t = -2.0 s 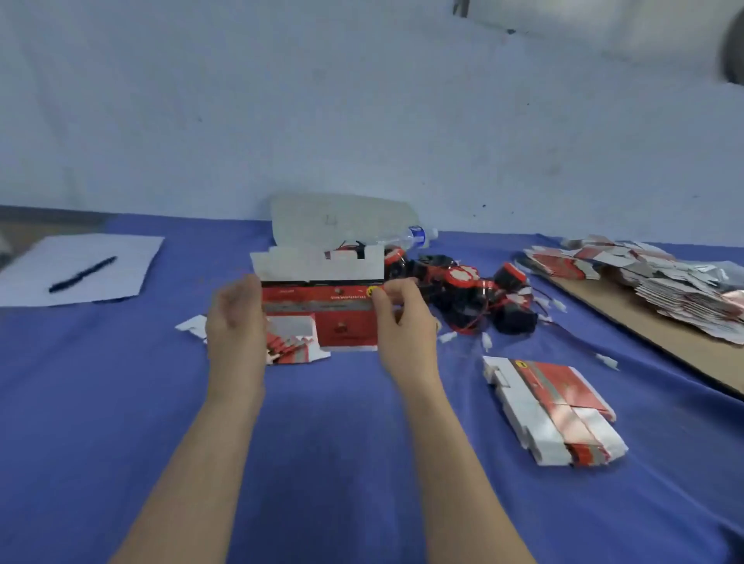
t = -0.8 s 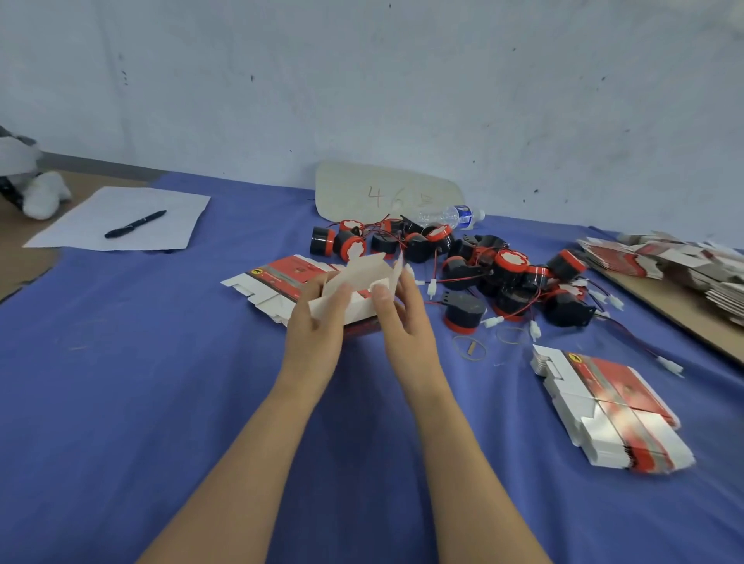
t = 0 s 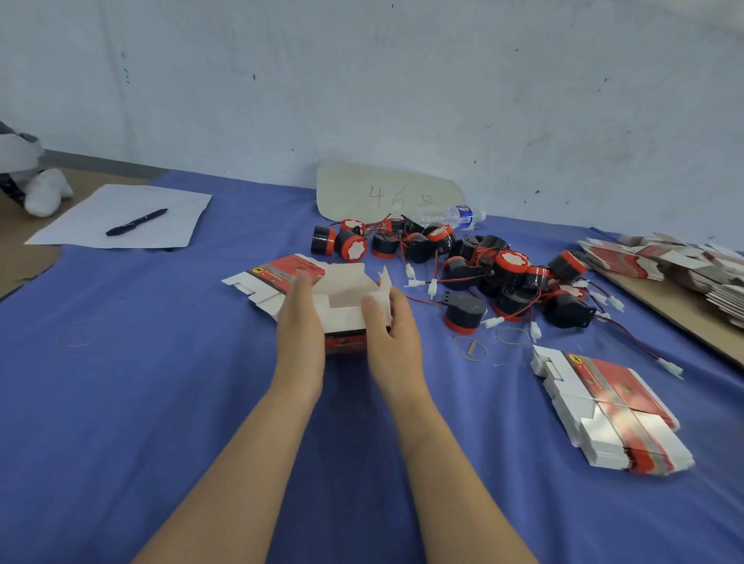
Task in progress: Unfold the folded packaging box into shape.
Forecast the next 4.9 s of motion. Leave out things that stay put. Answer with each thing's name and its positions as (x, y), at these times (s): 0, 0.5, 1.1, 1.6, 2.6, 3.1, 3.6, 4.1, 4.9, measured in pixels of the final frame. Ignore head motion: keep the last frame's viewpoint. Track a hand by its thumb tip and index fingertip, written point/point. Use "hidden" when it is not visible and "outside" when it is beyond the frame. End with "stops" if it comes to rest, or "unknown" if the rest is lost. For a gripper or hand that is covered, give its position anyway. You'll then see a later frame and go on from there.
red and white packaging box: (348, 308) (359, 308) (353, 319) (357, 324) (380, 310) (354, 315) (341, 324) (347, 334) (382, 320)
left hand: (319, 271)/(343, 273) (334, 307)/(332, 260) (320, 295)/(341, 266) (316, 286)/(355, 284) (365, 290)/(368, 297) (347, 277)/(312, 253) (321, 265)/(327, 270) (321, 274)/(355, 280) (345, 303)/(339, 302)
right hand: (369, 299)/(365, 280) (380, 280)/(364, 268) (363, 300)/(345, 298) (353, 316)/(347, 295) (402, 287)/(394, 325) (415, 289)/(390, 301) (369, 305)/(358, 325) (358, 338)/(354, 348) (430, 300)/(408, 329)

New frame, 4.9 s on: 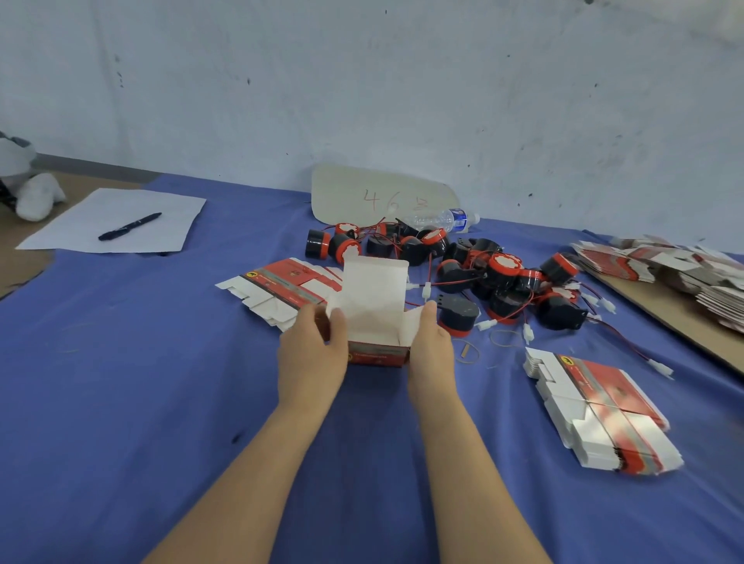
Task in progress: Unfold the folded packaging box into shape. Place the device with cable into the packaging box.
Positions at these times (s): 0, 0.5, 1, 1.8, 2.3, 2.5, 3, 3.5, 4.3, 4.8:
red and white packaging box: (374, 323) (283, 325) (183, 328) (152, 300) (304, 309) (360, 339) (365, 339) (347, 327) (350, 351) (351, 341)
black and red device with cable: (457, 314) (457, 314) (457, 314) (457, 314) (457, 314) (457, 314) (457, 314) (455, 310) (345, 332) (351, 341)
right hand: (423, 304)/(401, 332) (424, 311)/(409, 314) (302, 325)/(310, 291) (196, 305)/(209, 276) (316, 305)/(318, 265) (415, 317)/(406, 302) (414, 316)/(418, 284) (448, 325)/(454, 299) (371, 305)/(381, 329) (383, 309)/(389, 306)

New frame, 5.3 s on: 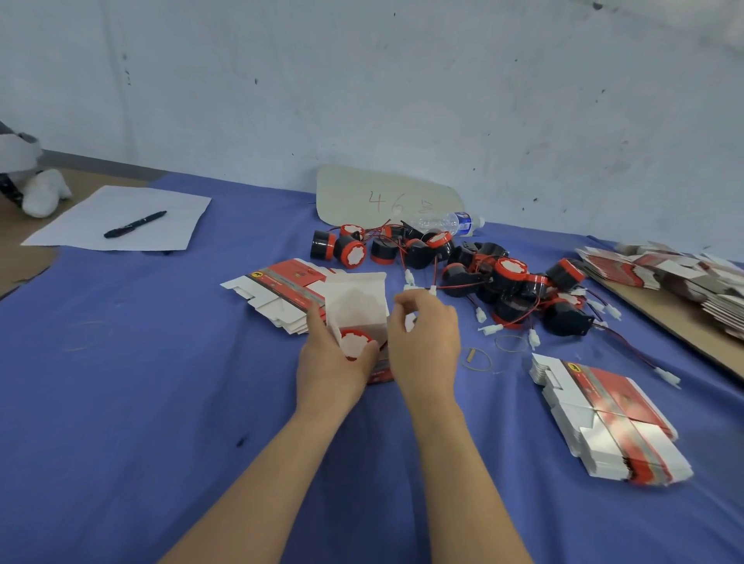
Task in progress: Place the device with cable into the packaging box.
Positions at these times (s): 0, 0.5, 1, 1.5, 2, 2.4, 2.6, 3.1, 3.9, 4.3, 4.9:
red and white packaging box: (360, 335) (377, 346) (361, 334) stops
left hand: (376, 338)/(319, 292) (383, 346)/(337, 294) (387, 334)/(349, 310) (380, 338)/(346, 306) (383, 334)/(340, 301) (378, 338)/(338, 299) (378, 339)/(341, 302) (372, 336)/(337, 301) (387, 337)/(342, 304) (370, 344)/(348, 310) (377, 336)/(343, 303)
right hand: (403, 306)/(395, 295) (425, 298)/(434, 282) (374, 318)/(375, 334) (388, 319)/(374, 322) (395, 329)/(393, 335) (387, 336)/(396, 304) (386, 344)/(384, 320) (383, 331)/(381, 325) (396, 332)/(386, 322) (390, 334)/(406, 322) (371, 327)/(376, 333)

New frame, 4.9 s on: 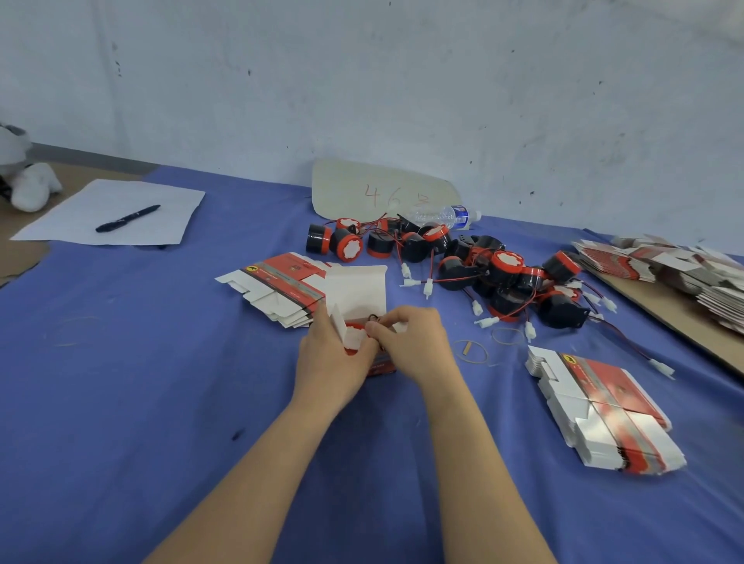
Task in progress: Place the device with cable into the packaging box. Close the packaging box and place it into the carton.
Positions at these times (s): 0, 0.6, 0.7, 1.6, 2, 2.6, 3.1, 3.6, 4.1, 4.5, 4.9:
red and white packaging box: (360, 329) (360, 328) (360, 327) (363, 328) (362, 330) (370, 327) (364, 332) (364, 331) (374, 343) stops
left hand: (373, 329)/(339, 296) (373, 329)/(347, 304) (371, 332)/(345, 306) (371, 333)/(341, 299) (374, 334)/(342, 302) (375, 328)/(349, 315) (349, 327)/(359, 300) (347, 326)/(314, 285) (333, 320)/(359, 323) (366, 325)/(366, 312) (363, 316)/(361, 307)
right hand: (367, 321)/(372, 326) (372, 311)/(386, 331) (374, 318)/(389, 334) (402, 310)/(399, 321) (388, 328)/(390, 333) (400, 331)/(395, 336) (377, 317)/(375, 312) (387, 319)/(379, 302) (388, 332)/(391, 297) (384, 332)/(378, 313) (384, 326)/(379, 310)

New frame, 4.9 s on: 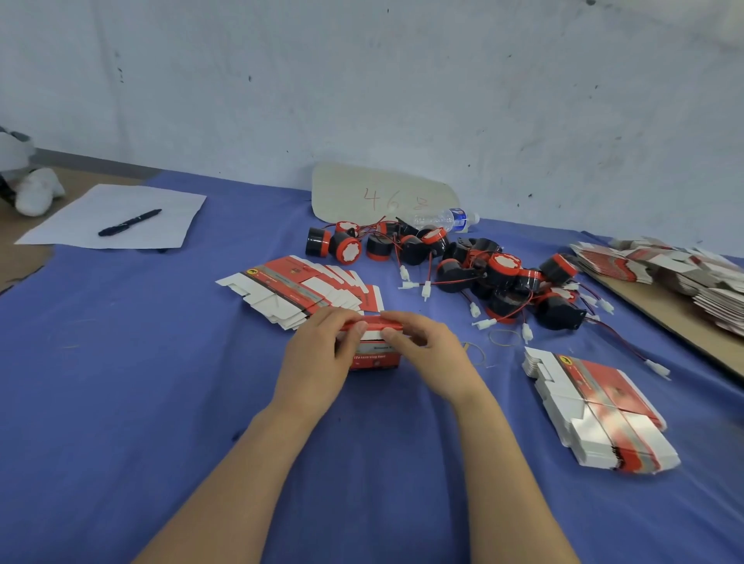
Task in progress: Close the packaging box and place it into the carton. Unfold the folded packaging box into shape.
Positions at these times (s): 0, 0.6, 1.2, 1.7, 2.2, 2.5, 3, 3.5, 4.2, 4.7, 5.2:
red and white packaging box: (372, 343) (369, 342) (365, 337) outside hidden hidden hidden hidden hidden hidden hidden
red and white packaging box: (602, 405) (602, 405) (602, 405) (602, 405) (602, 405) (622, 409) (625, 383) (554, 300) (366, 287) (366, 319) (363, 327)
left hand: (361, 318)/(360, 309) (340, 314)/(350, 309) (353, 323)/(345, 321) outside outside (585, 386)/(558, 374) (604, 365)/(576, 324) (528, 259)/(540, 246) (374, 291)/(360, 276) (330, 307)/(336, 267) (350, 285)/(352, 282)
right hand: (383, 328)/(378, 313) (395, 321)/(385, 319) (389, 323)/(378, 310) outside outside (676, 433)/(662, 430) (655, 406)/(690, 392) (585, 294)/(596, 283) (391, 277)/(380, 260) (390, 315)/(402, 282) (382, 294)/(371, 324)

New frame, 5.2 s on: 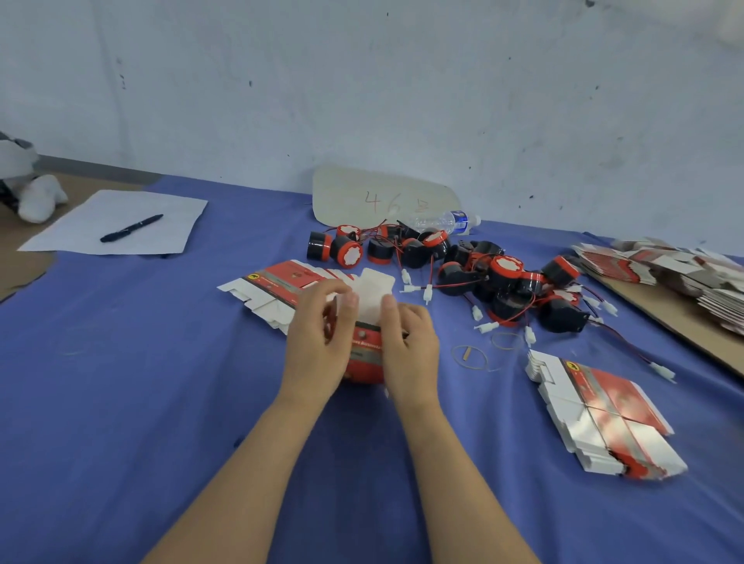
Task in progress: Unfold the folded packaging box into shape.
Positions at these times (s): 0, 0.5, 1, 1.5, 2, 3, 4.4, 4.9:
red and white packaging box: (365, 331) (362, 348) (392, 376) (361, 348) (386, 332) (370, 329) (367, 304) (369, 330)
left hand: (351, 289)/(353, 286) (336, 284)/(345, 292) (378, 304)/(390, 293) (309, 275)/(337, 284) (355, 281)/(380, 282) (349, 303)/(342, 292) (339, 288)/(336, 266) (321, 312)/(312, 290)
right hand: (383, 298)/(373, 328) (366, 298)/(354, 301) (381, 342)/(373, 325) (412, 279)/(382, 269) (424, 295)/(393, 331) (406, 280)/(373, 303) (391, 295)/(370, 316) (427, 324)/(425, 318)

